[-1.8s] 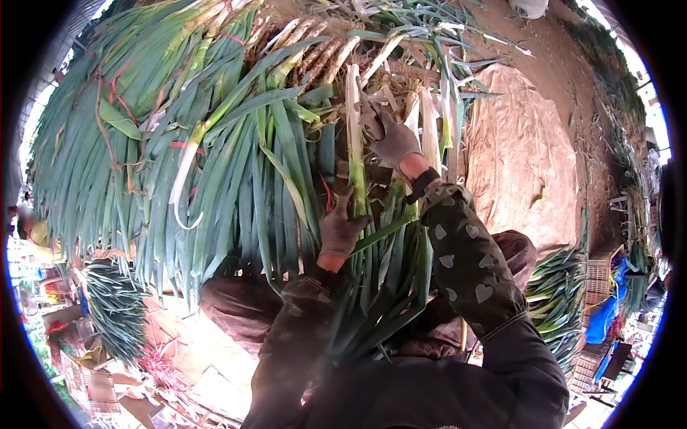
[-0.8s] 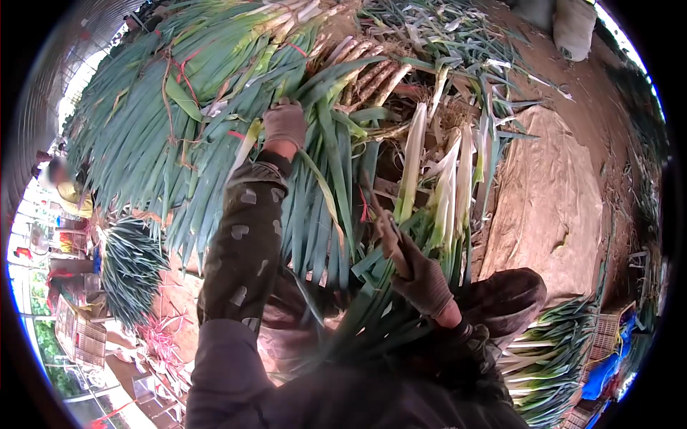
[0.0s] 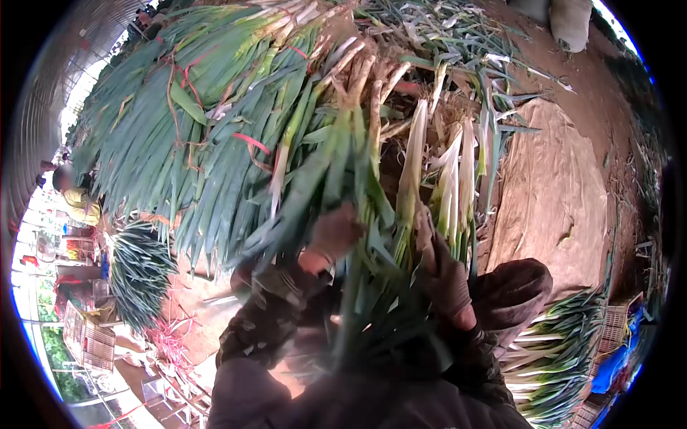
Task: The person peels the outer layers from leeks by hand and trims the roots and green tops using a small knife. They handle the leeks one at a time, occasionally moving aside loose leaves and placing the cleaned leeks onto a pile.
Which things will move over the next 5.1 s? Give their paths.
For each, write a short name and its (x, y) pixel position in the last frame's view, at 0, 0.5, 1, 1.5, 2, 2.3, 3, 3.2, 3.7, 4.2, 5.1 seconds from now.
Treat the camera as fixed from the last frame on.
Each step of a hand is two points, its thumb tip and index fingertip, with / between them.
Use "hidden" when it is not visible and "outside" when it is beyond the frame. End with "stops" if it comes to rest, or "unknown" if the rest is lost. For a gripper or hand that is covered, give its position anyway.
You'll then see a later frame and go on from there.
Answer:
small knife: (424, 231) (418, 234) (416, 230) (410, 250) (401, 243) (403, 213) (405, 151) (410, 151) (409, 239) (418, 265) (412, 181)
leek with long green leaves: (374, 150) (373, 160) (373, 160) (387, 189) (387, 193) (388, 192) (388, 184) (386, 180) (389, 187) (388, 201) (390, 189)
thick leek with bushy roots: (346, 134) (352, 141) (351, 146) (358, 171) stops
loose green leek leaf: (295, 209) (280, 122) (267, 239) stops
left hand: (367, 232)/(348, 215) (236, 78)/(222, 72) (373, 195)/(354, 173) (381, 217)/(380, 206) (379, 212)/(378, 205) (380, 212)/(378, 204) (380, 212)/(375, 199) (381, 211)/(370, 194) (390, 219)/(376, 195) (389, 226)/(367, 192) (397, 224)/(379, 194)
right hand: (422, 268)/(436, 224) (417, 272)/(431, 230) (417, 262)/(426, 226) (411, 288)/(430, 254) (404, 276)/(421, 246) (408, 247)/(423, 214) (405, 172)/(415, 156) (409, 164)/(418, 156) (411, 278)/(426, 244) (422, 306)/(436, 269) (413, 208)/(423, 178)

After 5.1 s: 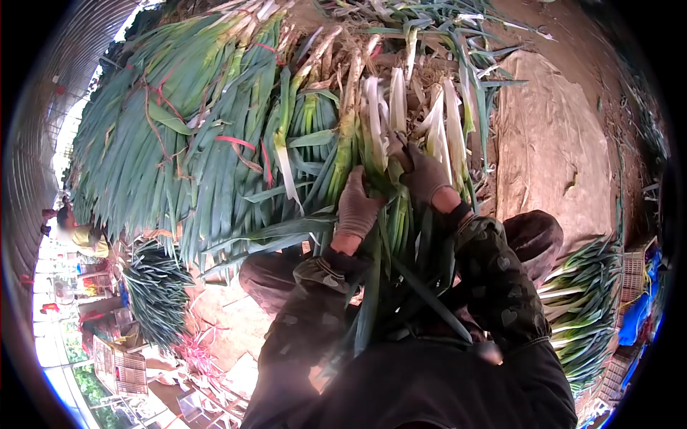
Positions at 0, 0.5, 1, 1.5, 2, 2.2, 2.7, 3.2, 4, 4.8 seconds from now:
small knife: (397, 148) (377, 188) (373, 174) (371, 117) (368, 81) (371, 94) (392, 194) (390, 160) (391, 288) (444, 242)
thick leek with bushy roots: (345, 150) (345, 145) (346, 139) (349, 133) (352, 129) (351, 137) (343, 142) (339, 155) (327, 180) (345, 189)
left hand: (389, 193)/(366, 167) (341, 168)/(336, 160) (339, 165)/(339, 159) (342, 160)/(340, 157) (352, 160)/(343, 155) (357, 160)/(345, 156) (344, 161)/(331, 157) (339, 187)/(325, 170) (328, 214)/(329, 186) (344, 219)/(345, 195)
right hand: (402, 175)/(408, 143) (393, 226)/(397, 188) (387, 208)/(391, 176) (380, 145)/(387, 122) (373, 101)/(378, 90) (378, 120)/(382, 101) (405, 241)/(407, 198) (406, 199)/(405, 167) (420, 329)/(414, 288) (448, 282)/(455, 242)

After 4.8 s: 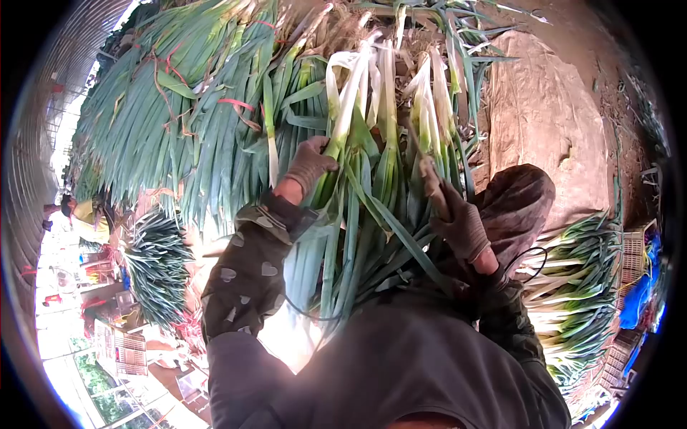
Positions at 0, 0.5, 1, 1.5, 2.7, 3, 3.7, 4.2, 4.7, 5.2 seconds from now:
small knife: (429, 177) (427, 201) (448, 183) (425, 190) (393, 119) (400, 112) (418, 189) (424, 225) stops
thick leek with bushy roots: (337, 139) (337, 129) (352, 126) (355, 126) (304, 111) (349, 126) (360, 125) (369, 100) outside (435, 56)
left hand: (335, 164)/(337, 143) (335, 149)/(335, 132) (350, 151)/(345, 136) (351, 147)/(357, 143) (299, 139)/(296, 128) (347, 147)/(346, 137) (360, 147)/(362, 130) (380, 147)/(376, 123) (273, 6)/(195, 8) outside
right hand: (437, 217)/(441, 177) (441, 239)/(431, 202) (455, 216)/(454, 184) (446, 233)/(443, 191) (401, 146)/(406, 130) (409, 141)/(413, 127) (427, 229)/(435, 192) (373, 108)/(376, 107) outside (480, 102)/(451, 46)

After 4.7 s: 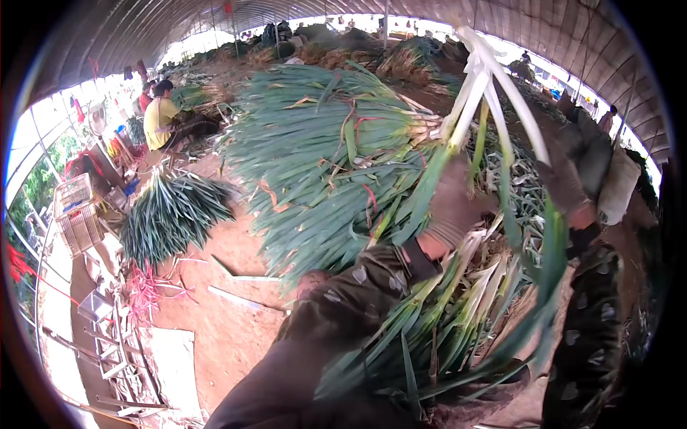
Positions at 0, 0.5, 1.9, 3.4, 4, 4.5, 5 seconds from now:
thick leek with bushy roots: (540, 156) (531, 275) (522, 362) (474, 262) (483, 301) (572, 409) outside
left hand: (490, 198)/(465, 157) (508, 210)/(503, 190) (556, 214)/(576, 203) (447, 304)/(439, 306) (467, 306)/(459, 317) (500, 307)/(498, 300) (434, 290)/(432, 277)
right hand: (536, 163)/(540, 138) (532, 302)/(535, 270) (518, 379)/(527, 365) (461, 352)/(461, 347) (453, 352)/(451, 356) outside outside

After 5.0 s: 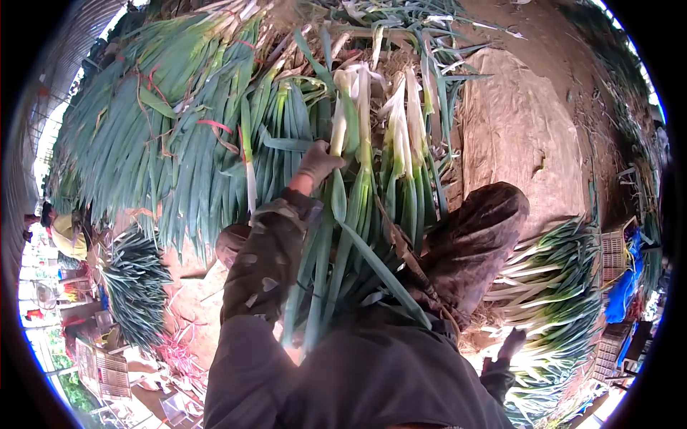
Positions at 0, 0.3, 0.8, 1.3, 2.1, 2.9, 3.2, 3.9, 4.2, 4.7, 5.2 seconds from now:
leek with pale stalk: (365, 161) (365, 161) (365, 161) (365, 161) (365, 161) (365, 161) (368, 159) (407, 132) (393, 117) (403, 137) (384, 138)
leek with long green leaves: (337, 145) (329, 135) (352, 150) (341, 174) (339, 190) (430, 161) (426, 172) (409, 142) (400, 132) (410, 148) (390, 141)
peeled leek skin with leaves: hidden hidden (388, 68) (363, 85) (366, 68) (280, 68) (281, 54) stops
peeled leek skin with leaves: hidden hidden hidden hidden hidden hidden hidden (382, 119) (377, 56) (316, 31) (323, 70)
left hand: (341, 160)/(331, 148) (335, 151)/(323, 136) (344, 169)/(338, 164) (343, 32)/(344, 30) (355, 82)/(325, 19) (314, 91)/(327, 78) (373, 165)/(361, 160) (370, 165)/(369, 143) (403, 38)/(381, 2) outside (402, 165)/(401, 139)
right hand: (514, 327)/(517, 329) (517, 217)/(515, 205) (348, 151)/(344, 153) (331, 194)/(335, 189) (322, 211)/(323, 217) (416, 154)/(417, 165) (412, 166)/(411, 175) (402, 120)/(394, 123) (381, 128)/(372, 132) (397, 136)/(388, 143) (390, 128)/(408, 125)

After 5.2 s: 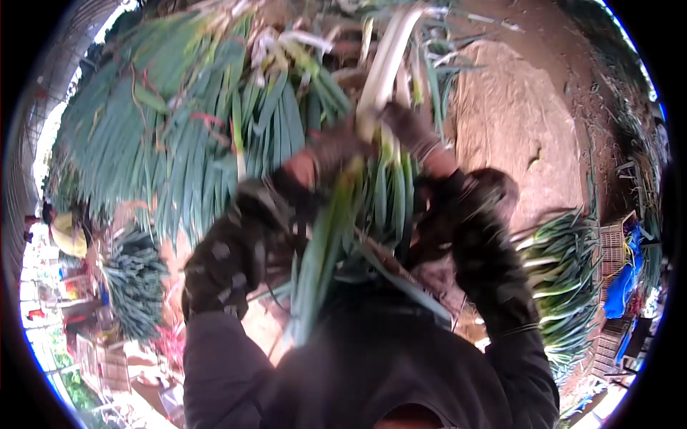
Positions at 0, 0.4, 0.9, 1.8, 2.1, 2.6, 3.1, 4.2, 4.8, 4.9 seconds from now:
leek with pale stalk: (364, 123) (367, 104) (646, 150) (536, 258) hidden hidden hidden hidden hidden hidden
leek with long green leaves: (371, 127) (379, 104) (651, 154) (538, 266) hidden hidden hidden hidden hidden hidden
leek with loose white skin: (389, 156) (389, 156) (389, 156) (384, 130) (382, 124) (358, 115) (356, 112) (365, 115) (468, 110) (468, 112)
broad peeled leek sheath with leaves: hidden hidden hidden hidden hidden (346, 119) (331, 123) (311, 93) (288, 114) (305, 101)
left hand: (382, 149)/(382, 124) (380, 122)/(398, 82) (210, 83)/(207, 72) (372, 148)/(370, 139) (367, 152)/(372, 131) (352, 53)/(329, 45) (316, 47)/(310, 34) (289, 22)/(284, 11) (319, 61)/(319, 52) (356, 96)/(352, 89)
right hand: (371, 114)/(391, 111) (467, 32)/(443, 1) (643, 183)/(649, 179) (570, 244)/(573, 238) (388, 128)/(396, 127) (358, 130)/(370, 123) (349, 135)/(361, 130) (356, 145)/(350, 146) (461, 106)/(454, 107) (463, 107)/(455, 106)

